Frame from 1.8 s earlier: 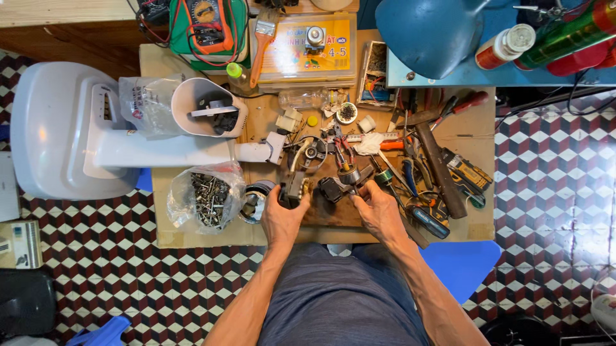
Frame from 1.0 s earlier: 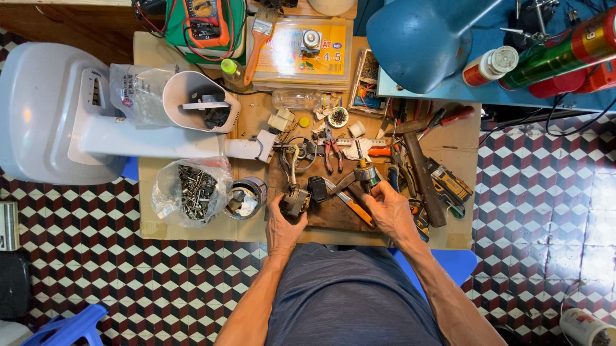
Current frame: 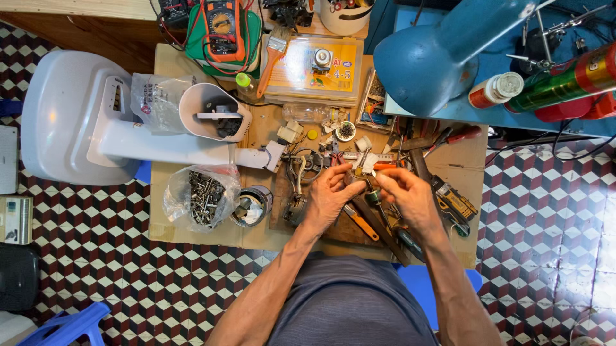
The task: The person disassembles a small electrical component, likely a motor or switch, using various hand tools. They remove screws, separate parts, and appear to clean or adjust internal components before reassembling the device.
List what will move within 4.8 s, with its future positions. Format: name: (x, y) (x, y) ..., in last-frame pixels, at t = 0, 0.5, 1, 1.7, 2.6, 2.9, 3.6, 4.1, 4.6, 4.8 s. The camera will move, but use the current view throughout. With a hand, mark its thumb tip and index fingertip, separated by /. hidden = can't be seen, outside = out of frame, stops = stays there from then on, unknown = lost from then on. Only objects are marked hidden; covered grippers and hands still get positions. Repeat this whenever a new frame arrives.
metal motor rotor with shaft: (357, 177) (347, 180) (344, 179) (331, 156) (315, 146) (315, 148) (317, 148) (327, 150) (331, 152) (334, 152)
left hand: (361, 182)/(350, 161) (352, 191)/(351, 160) (346, 189)/(349, 157) (332, 155)/(330, 140) (317, 146)/(314, 142) (315, 148)/(313, 142) (319, 148)/(317, 142) (327, 153)/(326, 150) (331, 156)/(328, 150) (331, 157)/(331, 150)
right hand: (374, 181)/(373, 177) (371, 179)/(368, 173) (373, 179)/(369, 172) (407, 172)/(399, 167) (377, 178)/(374, 169) (374, 175)/(374, 164) (373, 178)/(376, 164) (365, 175)/(366, 164) (359, 179)/(364, 159) (363, 179)/(369, 166)

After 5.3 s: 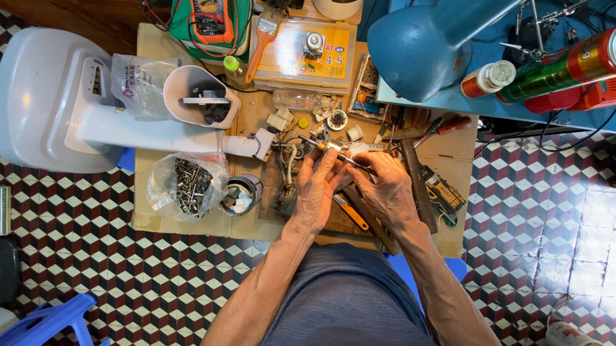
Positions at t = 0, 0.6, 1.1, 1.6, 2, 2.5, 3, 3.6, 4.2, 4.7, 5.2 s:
metal motor rotor with shaft: (332, 150) (336, 150) (337, 149) (342, 154) (353, 163) (353, 179) (345, 205) (354, 188) (352, 190) hidden hidden
white flip-top bottle with red label: (486, 80) (486, 80) (486, 80) (486, 80) (483, 81) (371, 172) (411, 194) (404, 194) (406, 190) (387, 176) (390, 179)
left hand: (329, 155)/(328, 147) (333, 155)/(331, 147) (334, 155)/(332, 147) (344, 155)/(346, 153) (370, 155)/(361, 161) (375, 185)/(366, 155) (359, 207)/(344, 194) (361, 191)/(349, 178) (363, 192)/(352, 175) (401, 183)/(393, 149) (365, 139)/(393, 145)
right hand: (349, 171)/(355, 158) (352, 168)/(356, 157) (348, 164)/(353, 153) (477, 134)/(477, 130) (477, 77)/(510, 53) (379, 162)/(387, 145) (448, 177)/(427, 182) (443, 175)/(421, 178) (440, 168)/(417, 172) (429, 170)/(422, 154) (396, 199)/(391, 159)

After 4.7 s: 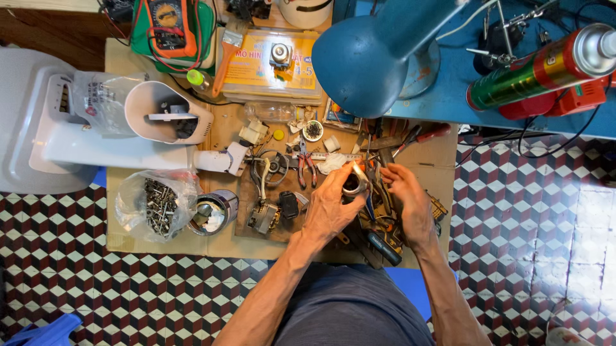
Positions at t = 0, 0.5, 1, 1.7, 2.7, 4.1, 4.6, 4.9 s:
white flip-top bottle with red label: (353, 185) (355, 189) (360, 191) (370, 186) (439, 91) stops
left hand: (367, 192)/(358, 158) (333, 148)/(363, 152) (331, 144)/(359, 151) (315, 141)/(348, 124) (312, 140)/(340, 121) (313, 148)/(352, 127) (308, 145)/(343, 122) (312, 147)/(346, 125)
right hand: (395, 179)/(389, 161) (363, 209)/(354, 169) (365, 207)/(361, 170) (356, 201)/(376, 157) (426, 112)/(470, 88) (341, 185)/(342, 175) (344, 184)/(347, 174) (348, 181)/(350, 173)

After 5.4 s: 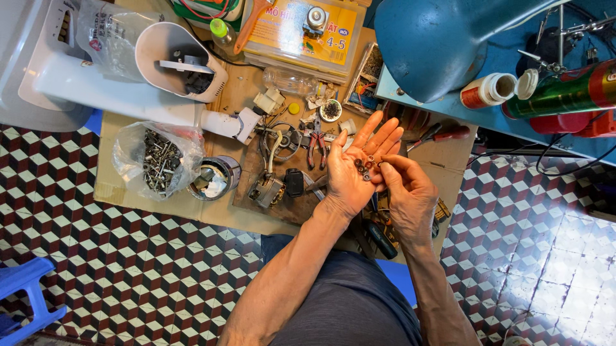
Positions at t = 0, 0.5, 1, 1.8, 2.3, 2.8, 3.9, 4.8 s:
white flip-top bottle with red label: (487, 92) (487, 92) (487, 92) (487, 92) (487, 92) (487, 92) (487, 92) (356, 169)
handful of small dark washers: (365, 167) (364, 168) (367, 168) (366, 167) (365, 166) (342, 171) (339, 170) (327, 153)
left hand: (343, 130)/(380, 112) (342, 130)/(378, 114) (350, 129)/(387, 115) (357, 129)/(388, 120) (355, 130)/(385, 122) (332, 140)/(350, 143) (331, 136)/(350, 138) (298, 118)/(339, 116)
right hand: (386, 166)/(382, 158) (387, 167)/(384, 160) (392, 165)/(381, 160) (384, 172)/(390, 167) (383, 165)/(390, 164) (425, 111)/(430, 114) (457, 126)/(487, 125) (345, 180)/(371, 153)

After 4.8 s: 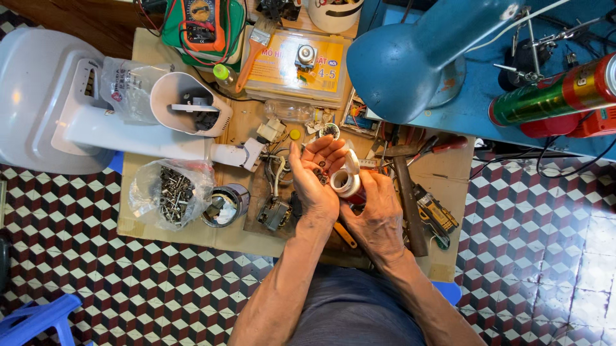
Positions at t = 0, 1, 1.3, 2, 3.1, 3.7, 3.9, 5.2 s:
metal motor rotor with shaft: (360, 201) (360, 201) (360, 201) (360, 201) (349, 203) (347, 202) (347, 203) (339, 202)
white flip-top bottle with red label: (349, 185) (354, 179) (465, 122) (470, 105) stops
handful of small dark washers: (321, 173) (353, 173) hidden hidden hidden hidden hidden hidden
left hand: (291, 144)/(329, 138) (300, 151)/(346, 118) (362, 142)/(376, 138) (332, 202)/(336, 196) (354, 214)/(339, 194) (351, 211)/(338, 196) (351, 211)/(339, 196) (346, 210)/(333, 192)
right hand: (341, 198)/(361, 170) (343, 186)/(367, 166) (448, 127)/(482, 116) (402, 128)/(411, 112) (367, 181)/(365, 180) (365, 184)/(364, 184) (369, 181)/(367, 182) (368, 179)/(361, 183)

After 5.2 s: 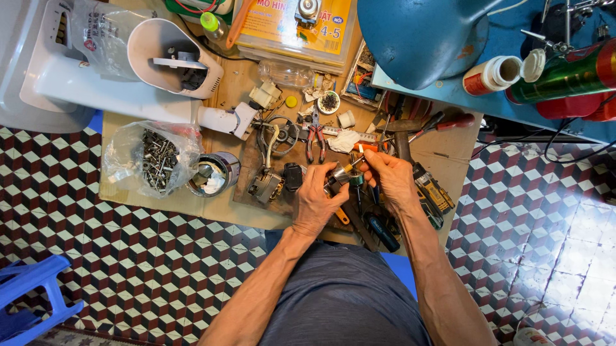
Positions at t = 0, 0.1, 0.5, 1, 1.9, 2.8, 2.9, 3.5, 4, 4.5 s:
metal motor rotor with shaft: (341, 174) (341, 174) (345, 174) (347, 176) (348, 179) (344, 176) (344, 176) (338, 169) (325, 164) (318, 190)
left hand: (345, 185)/(333, 165) (344, 184)/(335, 164) (350, 184)/(342, 173) (355, 185)/(342, 167) (356, 189)/(343, 169) (351, 184)/(345, 169) (352, 185)/(345, 168) (344, 171)/(337, 160) (326, 164)/(327, 159) (321, 198)/(322, 187)
right hand: (370, 154)/(362, 158) (367, 157)/(361, 160) (370, 157)/(361, 158) (373, 158)/(367, 162) (374, 161)/(369, 164) (368, 159)/(363, 161) (367, 162)/(363, 165) (349, 189)/(356, 170) (356, 197)/(352, 191) (376, 200)/(367, 198)

